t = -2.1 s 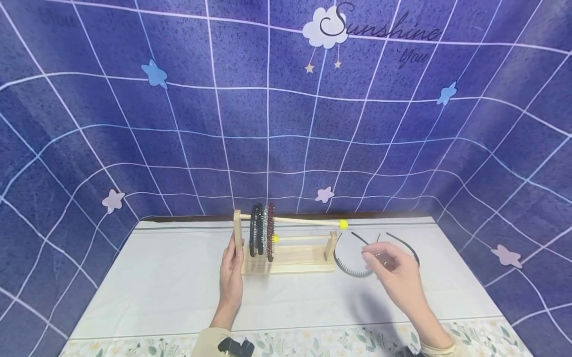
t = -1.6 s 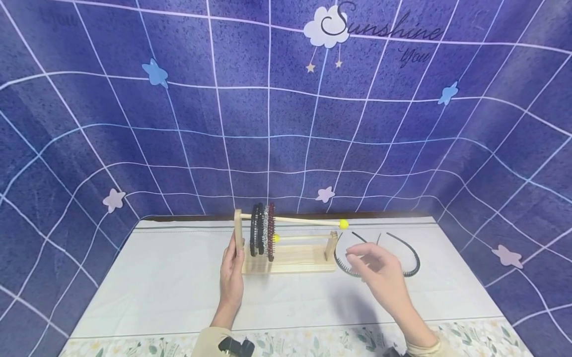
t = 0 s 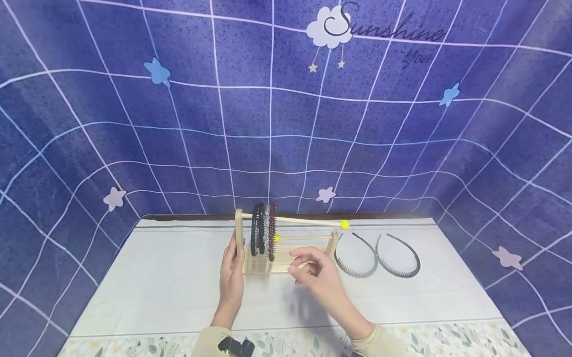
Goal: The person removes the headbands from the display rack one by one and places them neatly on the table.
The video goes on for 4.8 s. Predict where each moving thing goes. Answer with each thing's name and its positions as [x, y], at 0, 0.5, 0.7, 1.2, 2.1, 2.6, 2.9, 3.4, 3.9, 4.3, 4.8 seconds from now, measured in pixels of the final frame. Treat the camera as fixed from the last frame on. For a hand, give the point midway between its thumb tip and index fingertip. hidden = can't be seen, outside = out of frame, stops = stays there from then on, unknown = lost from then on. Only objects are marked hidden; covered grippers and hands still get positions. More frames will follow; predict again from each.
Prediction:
dark red toothed headband: [272, 231] [272, 231] [272, 231] [272, 231] [273, 228] [273, 227] [275, 227] [282, 222] [288, 222] [294, 221] [301, 219]
right hand: [284, 262] [275, 254] [273, 250] [266, 244] [265, 241] [265, 241] [267, 239] [274, 235] [282, 233] [287, 232] [295, 231]

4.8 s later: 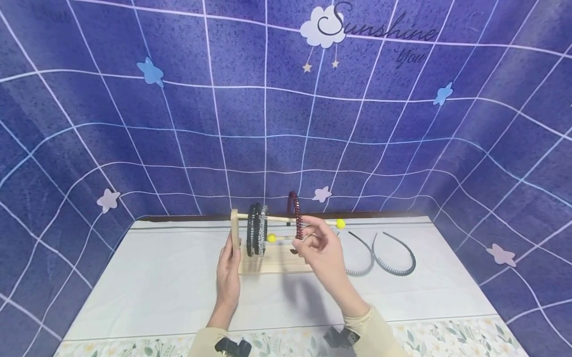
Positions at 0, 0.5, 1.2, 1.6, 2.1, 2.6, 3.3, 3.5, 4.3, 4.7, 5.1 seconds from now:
dark red toothed headband: [297, 219] [302, 218] [315, 216] [322, 217] [340, 211] [350, 211] [359, 212] [361, 213] [378, 218] [388, 221] [396, 222]
right hand: [290, 231] [296, 231] [309, 231] [317, 231] [334, 225] [345, 223] [354, 223] [356, 225] [371, 228] [379, 231] [390, 234]

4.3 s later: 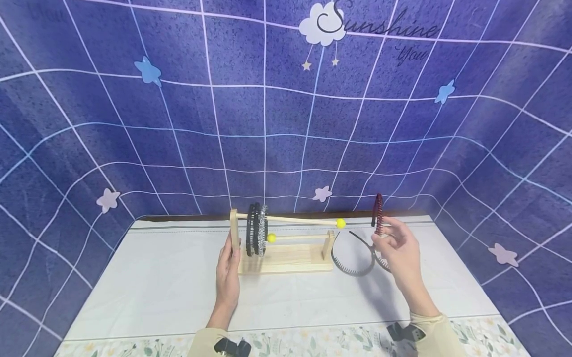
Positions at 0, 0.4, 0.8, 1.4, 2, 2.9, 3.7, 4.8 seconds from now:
dark red toothed headband: [379, 218] [389, 221] [397, 222] [413, 223] [421, 226] [425, 237] [438, 247] [439, 255]
right hand: [371, 228] [379, 231] [390, 233] [407, 232] [418, 238] [428, 250] [438, 261] [449, 270]

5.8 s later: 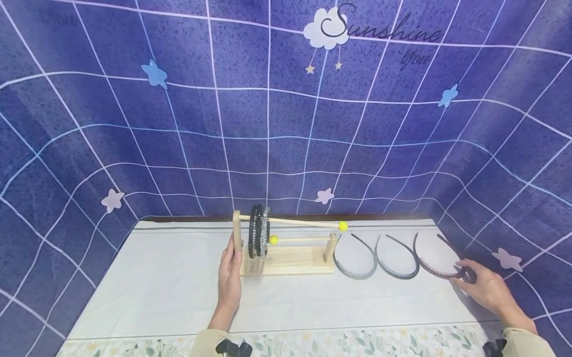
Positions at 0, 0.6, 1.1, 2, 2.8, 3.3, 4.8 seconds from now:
right hand: [450, 271] [449, 266] [439, 265] [402, 261] [357, 261] [333, 260] [278, 247]

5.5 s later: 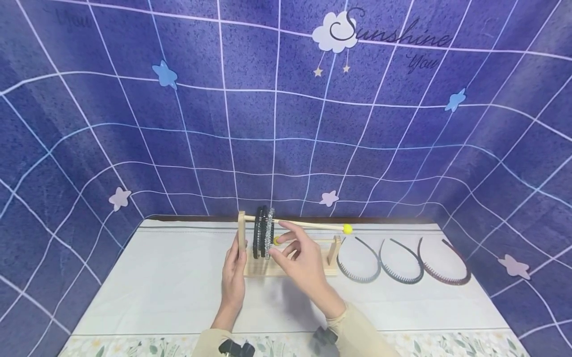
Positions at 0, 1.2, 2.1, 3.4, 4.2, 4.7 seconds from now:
silver rhinestone headband: [270, 232] [270, 229] [274, 226] [289, 222] [297, 221] [303, 220]
right hand: [268, 236] [262, 233] [270, 228] [283, 226] [291, 225] [298, 224]

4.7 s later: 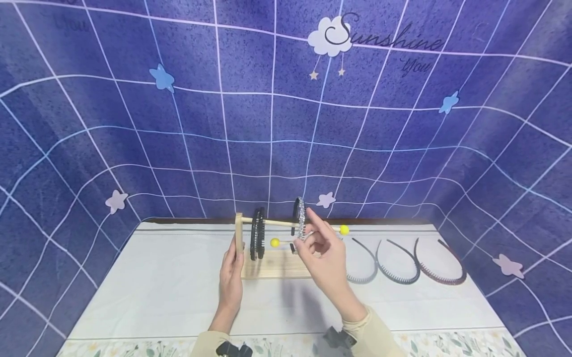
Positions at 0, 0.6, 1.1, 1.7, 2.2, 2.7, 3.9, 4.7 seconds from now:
silver rhinestone headband: [300, 221] [316, 216] [333, 215] [352, 215] [362, 216] [366, 221] [381, 241] [376, 263]
right hand: [295, 226] [311, 221] [329, 221] [349, 222] [359, 222] [365, 233] [382, 254] [384, 280]

